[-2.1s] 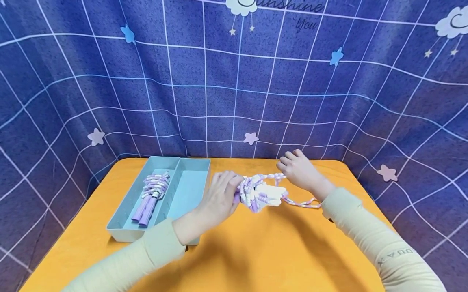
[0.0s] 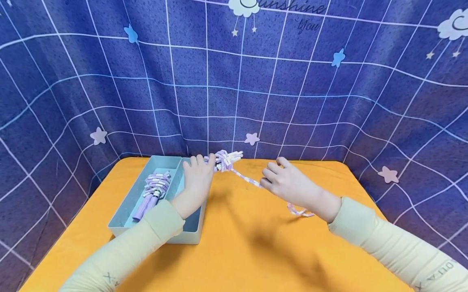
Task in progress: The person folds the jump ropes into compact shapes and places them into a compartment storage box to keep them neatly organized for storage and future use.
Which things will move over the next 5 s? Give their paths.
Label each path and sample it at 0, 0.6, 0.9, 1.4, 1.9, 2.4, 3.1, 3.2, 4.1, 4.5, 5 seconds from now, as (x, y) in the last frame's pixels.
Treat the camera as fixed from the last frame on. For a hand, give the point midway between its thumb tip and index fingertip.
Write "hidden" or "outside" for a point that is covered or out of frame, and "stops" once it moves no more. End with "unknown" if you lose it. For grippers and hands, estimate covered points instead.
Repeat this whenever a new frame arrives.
purple and white beaded jump rope: (224, 161) (245, 175) (257, 187) (267, 206) (273, 219) (274, 221) (259, 209) (257, 199) (237, 155) (232, 157) (240, 172)
left hand: (204, 160) (225, 170) (237, 178) (250, 191) (255, 200) (257, 204) (244, 195) (241, 191) (218, 163) (210, 158) (218, 168)
right hand: (261, 180) (265, 151) (265, 138) (268, 132) (270, 138) (268, 144) (274, 156) (274, 159) (270, 189) (261, 192) (254, 179)

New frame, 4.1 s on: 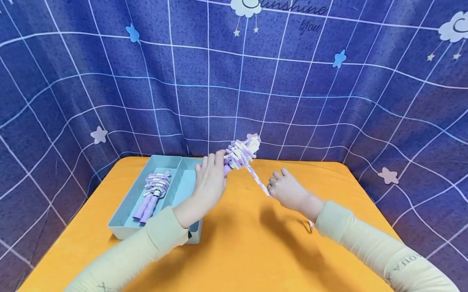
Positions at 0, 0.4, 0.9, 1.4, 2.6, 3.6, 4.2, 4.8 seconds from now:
purple and white beaded jump rope: (238, 155) (233, 157) (241, 172) (258, 188) (268, 200) (247, 163) (240, 164) (249, 175)
left hand: (219, 163) (211, 158) (219, 168) (237, 179) (248, 189) (223, 160) (216, 162) (226, 169)
right hand: (270, 189) (262, 192) (256, 179) (260, 162) (283, 151) (269, 188) (265, 189) (260, 176)

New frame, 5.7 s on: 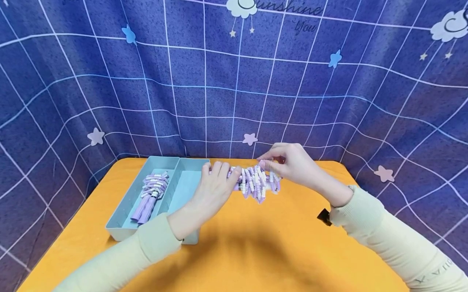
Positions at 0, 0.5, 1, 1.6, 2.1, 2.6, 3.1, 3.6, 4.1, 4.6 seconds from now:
purple and white beaded jump rope: (254, 182) (255, 187) (254, 187) (255, 188) (255, 189) (259, 194) (258, 200) (260, 201) (260, 201) (250, 184)
left hand: (229, 172) (230, 174) (230, 174) (231, 176) (231, 178) (237, 184) (234, 190) (237, 197) (238, 196) (229, 184)
right hand: (255, 164) (250, 171) (254, 171) (265, 168) (257, 175) (247, 169) (251, 170) (250, 170) (247, 179) (259, 157)

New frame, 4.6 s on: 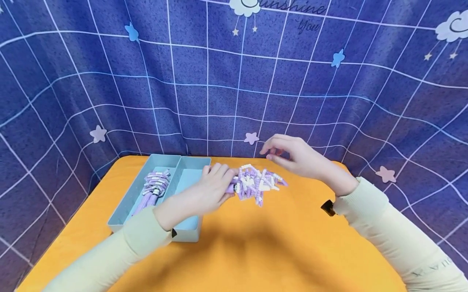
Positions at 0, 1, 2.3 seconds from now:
purple and white beaded jump rope: (252, 183) (211, 156) (192, 176)
left hand: (231, 182) (196, 166) (182, 189)
right hand: (261, 156) (284, 165) (276, 187)

